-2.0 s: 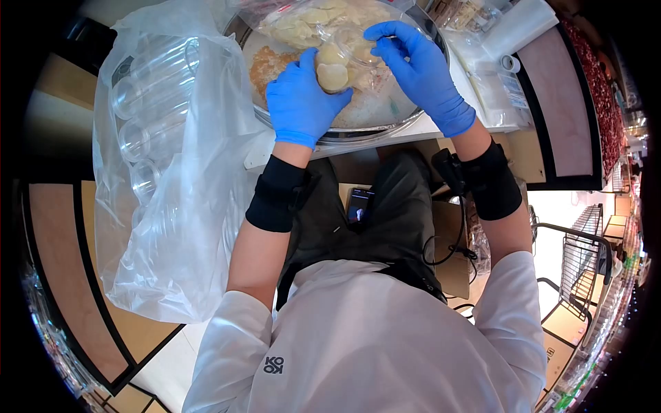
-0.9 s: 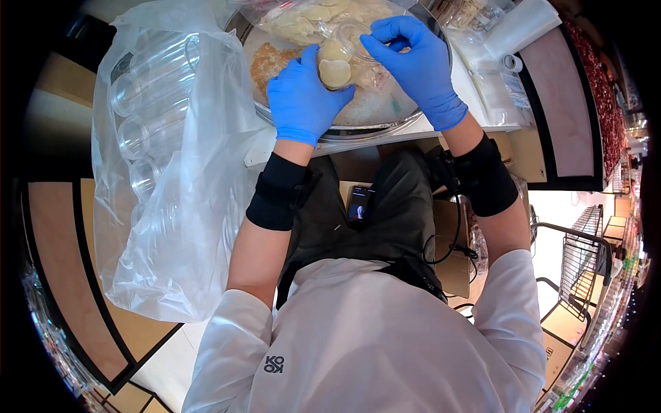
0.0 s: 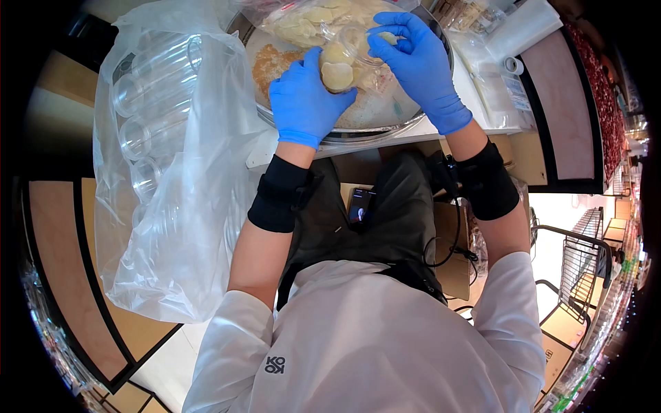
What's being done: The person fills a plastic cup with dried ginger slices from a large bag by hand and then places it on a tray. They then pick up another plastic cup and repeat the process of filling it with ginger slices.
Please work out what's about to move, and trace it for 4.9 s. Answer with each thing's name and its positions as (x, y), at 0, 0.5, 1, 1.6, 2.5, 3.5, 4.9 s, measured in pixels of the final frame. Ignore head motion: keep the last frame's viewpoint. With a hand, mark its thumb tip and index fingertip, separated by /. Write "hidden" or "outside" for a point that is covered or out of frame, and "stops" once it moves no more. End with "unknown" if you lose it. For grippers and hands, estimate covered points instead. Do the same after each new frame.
dried ginger slice: (384, 38) (376, 42) (374, 42) (368, 58) (385, 46) (383, 46) (372, 46)
right hand: (376, 38)/(378, 21) (375, 48)/(369, 31) (376, 48)/(365, 34) (367, 58)/(367, 42) (376, 48)/(384, 31) (365, 51)/(369, 47) (357, 48)/(369, 58)

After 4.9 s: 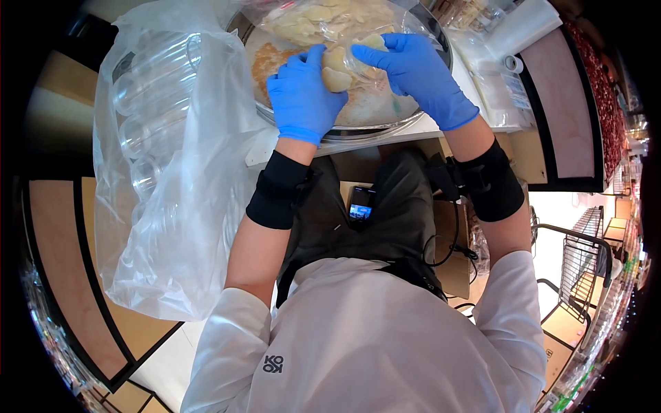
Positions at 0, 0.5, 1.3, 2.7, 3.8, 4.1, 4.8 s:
dried ginger slice: (371, 44) (362, 50) (346, 58) (338, 62) (337, 68) (338, 64) (330, 64)
right hand: (355, 47)/(368, 56) (367, 45)/(364, 52) (356, 49)/(363, 44) (351, 59)/(348, 56) (354, 68)/(352, 63) (360, 50)/(359, 47) (349, 67)/(345, 66)

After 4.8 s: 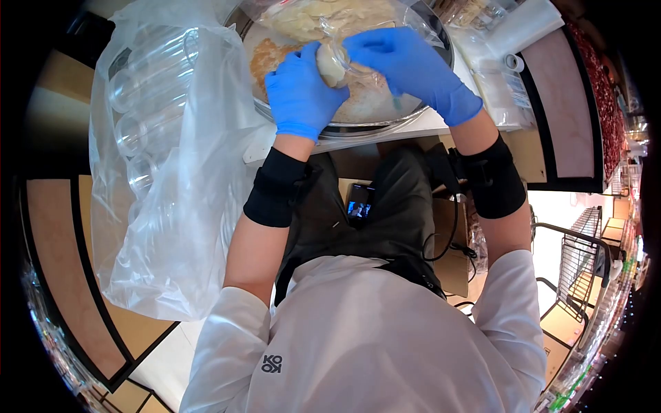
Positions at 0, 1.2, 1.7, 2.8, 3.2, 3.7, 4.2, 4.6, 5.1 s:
right hand: (351, 63)/(347, 62) (357, 63)/(357, 58) (356, 80)/(361, 66) (381, 55)/(382, 48) (372, 30)/(373, 21) (351, 57)/(352, 46) (353, 44)/(362, 39) (357, 38)/(364, 29) (377, 48)/(382, 39)

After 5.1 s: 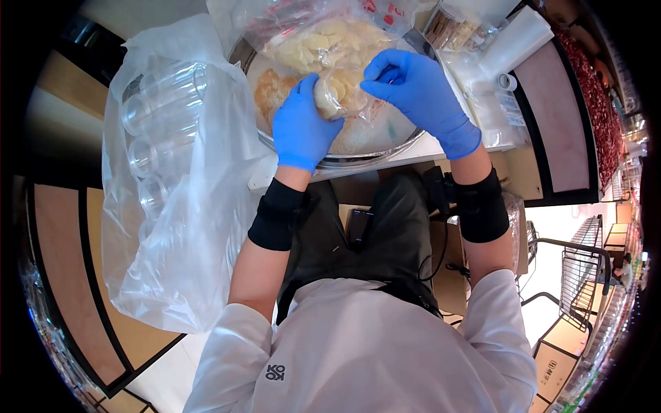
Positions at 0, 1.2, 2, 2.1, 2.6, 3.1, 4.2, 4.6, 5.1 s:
clear plastic cup: (341, 92) (333, 97) (332, 85) (331, 84) (327, 84) (330, 86) (333, 88) (344, 91) (343, 95)
dried ginger slice: hidden hidden hidden hidden hidden hidden hidden (387, 87) (355, 96)
left hand: (343, 114)/(317, 75) (341, 115)/(318, 78) (348, 108)/(313, 81) (348, 110)/(313, 82) (340, 108)/(305, 82) (343, 109)/(310, 83) (344, 111)/(311, 82) (342, 116)/(315, 80) (341, 117)/(319, 79)
right hand: (366, 85)/(371, 75) (334, 94)/(339, 86) (357, 83)/(354, 69) (360, 83)/(355, 67) (370, 84)/(374, 67) (369, 87)/(370, 76) (378, 72)/(375, 67) (393, 70)/(393, 71) (358, 82)/(358, 73)

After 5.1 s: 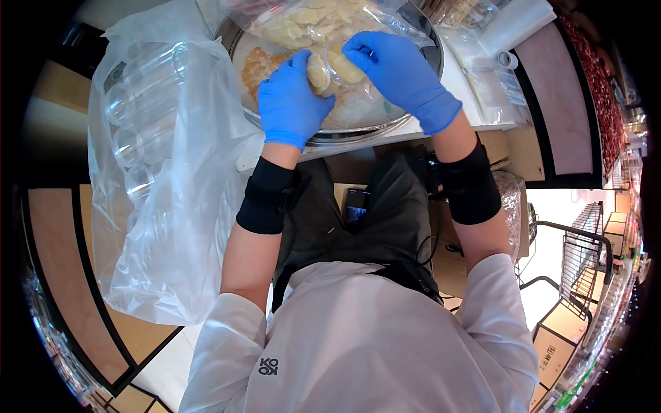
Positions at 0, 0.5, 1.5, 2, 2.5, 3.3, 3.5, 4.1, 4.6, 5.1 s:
right hand: (349, 52)/(349, 43) (357, 52)/(357, 44) (353, 77)/(354, 65) (371, 38)/(367, 47) (342, 75)/(342, 64) (341, 61)/(342, 56) stops

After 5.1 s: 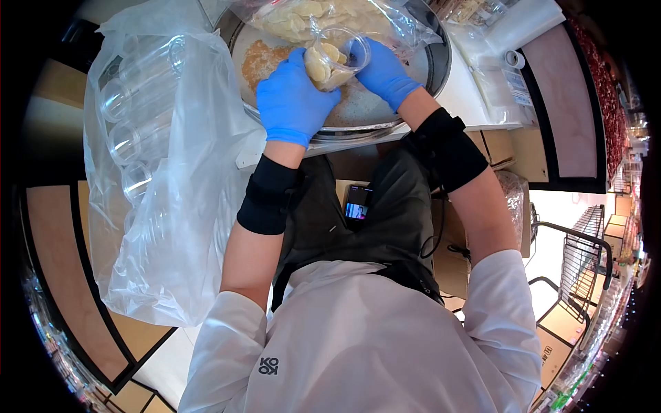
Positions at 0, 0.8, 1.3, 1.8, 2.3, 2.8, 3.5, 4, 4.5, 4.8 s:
clear plastic cup: (336, 59) (336, 62) (332, 66) (328, 65) (314, 47) (318, 50) (323, 52) (325, 54) (340, 60) (341, 63)
dried ginger slice: hidden hidden hidden hidden hidden hidden hidden hidden (406, 42) (361, 39)
left hand: (339, 84)/(308, 54) (339, 86)/(308, 49) (337, 88)/(310, 46) (339, 88)/(312, 50) (342, 72)/(299, 45) (333, 70)/(294, 45) (335, 76)/(299, 49) (336, 78)/(300, 49) (338, 83)/(309, 49) (338, 87)/(311, 48)
right hand: (347, 56)/(345, 50) (358, 46)/(355, 37) (341, 66)/(336, 55) (334, 57)/(334, 50) (385, 36)/(383, 32) (348, 69)/(348, 57) (343, 58)/(345, 52) (351, 52)/(350, 48) (411, 49)/(410, 37) (370, 45)/(369, 36)

